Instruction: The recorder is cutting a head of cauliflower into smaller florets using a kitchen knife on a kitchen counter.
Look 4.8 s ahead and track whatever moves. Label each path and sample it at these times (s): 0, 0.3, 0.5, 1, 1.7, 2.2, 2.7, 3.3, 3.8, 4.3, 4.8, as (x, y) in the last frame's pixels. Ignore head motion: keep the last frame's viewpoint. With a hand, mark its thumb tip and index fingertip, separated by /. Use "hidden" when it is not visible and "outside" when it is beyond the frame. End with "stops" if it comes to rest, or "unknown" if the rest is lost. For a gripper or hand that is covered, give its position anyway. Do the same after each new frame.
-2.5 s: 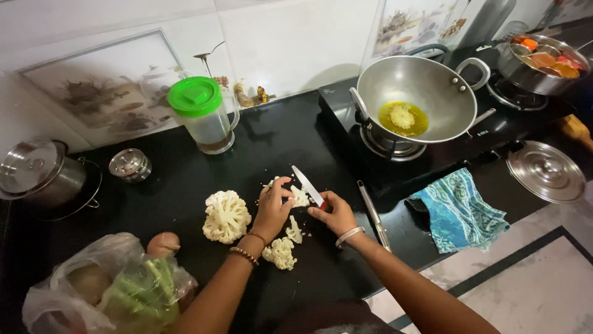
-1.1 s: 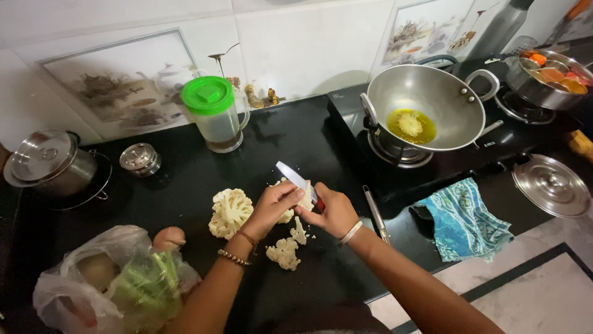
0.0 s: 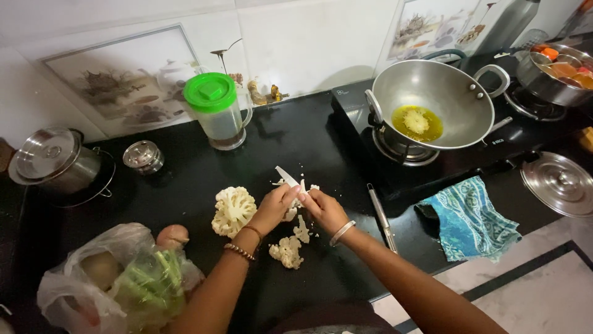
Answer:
red-handled kitchen knife: (295, 185) (296, 190) (302, 190) (310, 179) (319, 178) (302, 181) (302, 184) (324, 181) (314, 189) stops
white cauliflower floret: (300, 193) (300, 195) (296, 199) (293, 202) (291, 193) (297, 197) (282, 200) hidden hidden hidden hidden
medium cauliflower floret: (290, 214) (290, 214) (290, 214) (290, 214) (290, 214) (290, 214) (290, 214) (290, 214) (286, 215) (286, 193) (286, 198)
left hand: (297, 188)/(295, 201) (299, 195)/(288, 205) (299, 200)/(289, 201) (301, 200)/(287, 209) (283, 189)/(288, 187) (297, 198)/(298, 193) (288, 205)/(286, 200) (283, 195)/(282, 187) (290, 217)/(283, 207) (279, 183)/(280, 179) (279, 184)/(276, 186)
right hand: (301, 195)/(305, 209) (302, 202)/(315, 208) (304, 206)/(314, 208) (306, 199)/(309, 200) (316, 197)/(321, 194) (301, 200)/(305, 197) (310, 203)/(311, 200) (323, 197)/(326, 195) (314, 205)/(317, 206) (309, 200)/(311, 200) (312, 203)/(315, 204)

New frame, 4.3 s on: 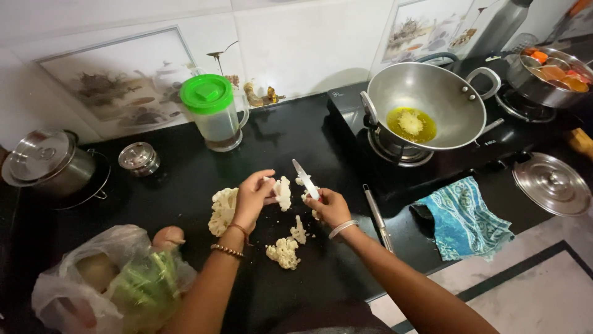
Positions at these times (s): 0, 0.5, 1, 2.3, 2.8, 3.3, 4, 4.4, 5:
red-handled kitchen knife: (308, 183) (309, 185) (304, 200) (302, 182) (299, 185) (294, 193) (292, 188) (290, 188) (295, 192)
medium cauliflower floret: (283, 193) (283, 198) (285, 205) (298, 206) (300, 206) (300, 205) (298, 199) (297, 199) (286, 201)
left hand: (276, 183)/(277, 179) (276, 184)/(273, 186) (279, 203)/(274, 199) (296, 189)/(307, 190) (298, 188)/(311, 188) (297, 193)/(309, 188) (283, 188)/(298, 186) (289, 194)/(298, 189) (288, 201)/(290, 200)
right hand: (306, 201)/(307, 200) (309, 203)/(312, 204) (302, 222)/(307, 220) (288, 225)/(307, 200) (290, 223)/(302, 203) (292, 220)/(300, 213) (293, 210)/(293, 214) (296, 199)/(300, 214) (298, 206)/(314, 210)

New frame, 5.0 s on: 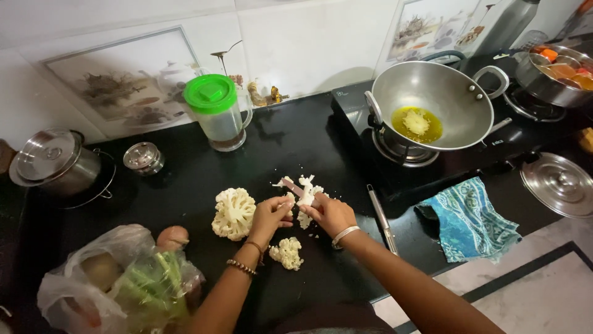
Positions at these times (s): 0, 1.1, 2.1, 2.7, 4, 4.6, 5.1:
red-handled kitchen knife: (298, 192) (314, 187) (304, 174) (302, 177) (317, 173) (312, 172) (310, 169)
broad cauliflower chunk: (287, 253) (292, 241) (293, 200) (288, 190) (289, 219) stops
left hand: (291, 201)/(293, 200) (293, 256)/(290, 230) (283, 185)/(294, 197) (289, 187)/(283, 186) (290, 203)/(283, 190) (292, 190)/(298, 177) (295, 192)/(303, 181)
right hand: (301, 207)/(317, 210) (316, 203)/(318, 202) (298, 199)/(301, 187) (294, 198)/(301, 195) (305, 195)/(308, 190) (298, 204)/(307, 191) (297, 203)/(305, 189)

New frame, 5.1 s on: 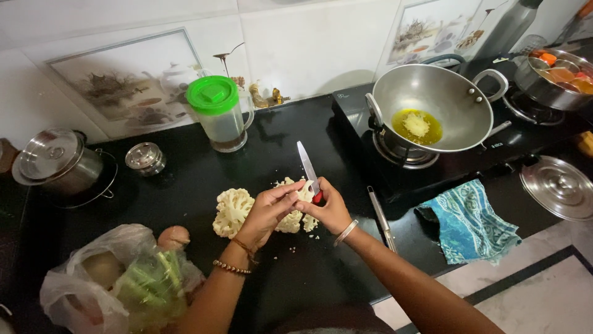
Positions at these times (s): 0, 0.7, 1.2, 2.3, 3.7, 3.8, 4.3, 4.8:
red-handled kitchen knife: (309, 172) (312, 172) (299, 182) (312, 182) (317, 170) (314, 169) (303, 172) (312, 168)
broad cauliflower chunk: (290, 223) (290, 223) (290, 223) (290, 222) (302, 194) (304, 194) (307, 193) (301, 193)
left hand: (295, 194)/(303, 183) (295, 195)/(303, 186) (295, 194)/(304, 190) (293, 220)/(283, 207) (291, 191)/(300, 180) (291, 189)/(301, 179) (295, 185)/(304, 176) (289, 188)/(299, 179)
right hand: (296, 205)/(305, 192) (296, 206)/(309, 193) (297, 203)/(301, 201) (311, 201)/(316, 192) (300, 212)/(313, 187) (298, 212)/(313, 186) stops

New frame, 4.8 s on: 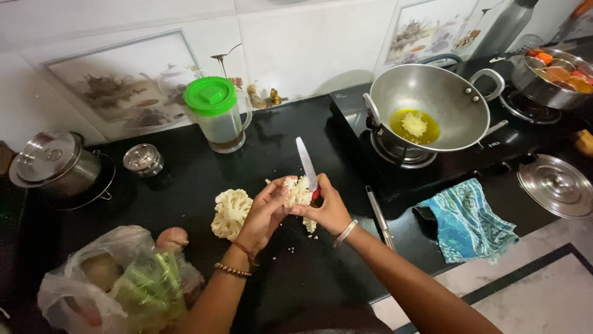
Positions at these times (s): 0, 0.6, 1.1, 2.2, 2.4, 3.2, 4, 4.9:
red-handled kitchen knife: (309, 169) (306, 169) (292, 186) (342, 206) (345, 209) (345, 211) (326, 258) (286, 270)
broad cauliflower chunk: (297, 193) (295, 193) (289, 197) (289, 210) (281, 207) (274, 208) (270, 206) (270, 216)
left hand: (285, 188)/(295, 180) (289, 188)/(299, 175) (291, 191)/(296, 177) (295, 211)/(295, 200) (287, 208)/(287, 197) (277, 204)/(277, 195) (272, 204)/(272, 193) (275, 211)/(277, 200)
right hand: (291, 210)/(311, 190) (290, 211)/(307, 189) (297, 205)/(304, 205) (343, 219)/(349, 225) (354, 226)/(365, 226) (350, 228)/(354, 223) (340, 268)/(341, 261) (307, 289)/(299, 269)

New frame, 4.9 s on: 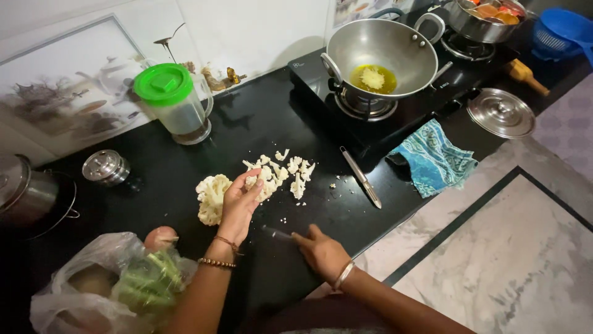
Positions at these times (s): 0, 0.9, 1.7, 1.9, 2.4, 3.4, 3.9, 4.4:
red-handled kitchen knife: (284, 237) (309, 180) (297, 156) (284, 160) (290, 146) (286, 139) (280, 153) (275, 160)
broad cauliflower chunk: (258, 186) (249, 172) (244, 175) (265, 171) (277, 166) (288, 169) stops
left hand: (261, 182)/(261, 171) (247, 170)/(247, 160) (233, 171)/(237, 159) (253, 166)/(257, 153) (273, 161)/(274, 149) (277, 160)/(286, 154) (277, 163)/(283, 158) (271, 159)/(285, 153)
right hand: (307, 249)/(297, 233) (318, 196)/(311, 177) (313, 172)/(304, 161) (299, 173)/(295, 167) (290, 168)/(291, 163) (281, 189)/(293, 159) (280, 187)/(291, 168) (279, 185)/(284, 183)

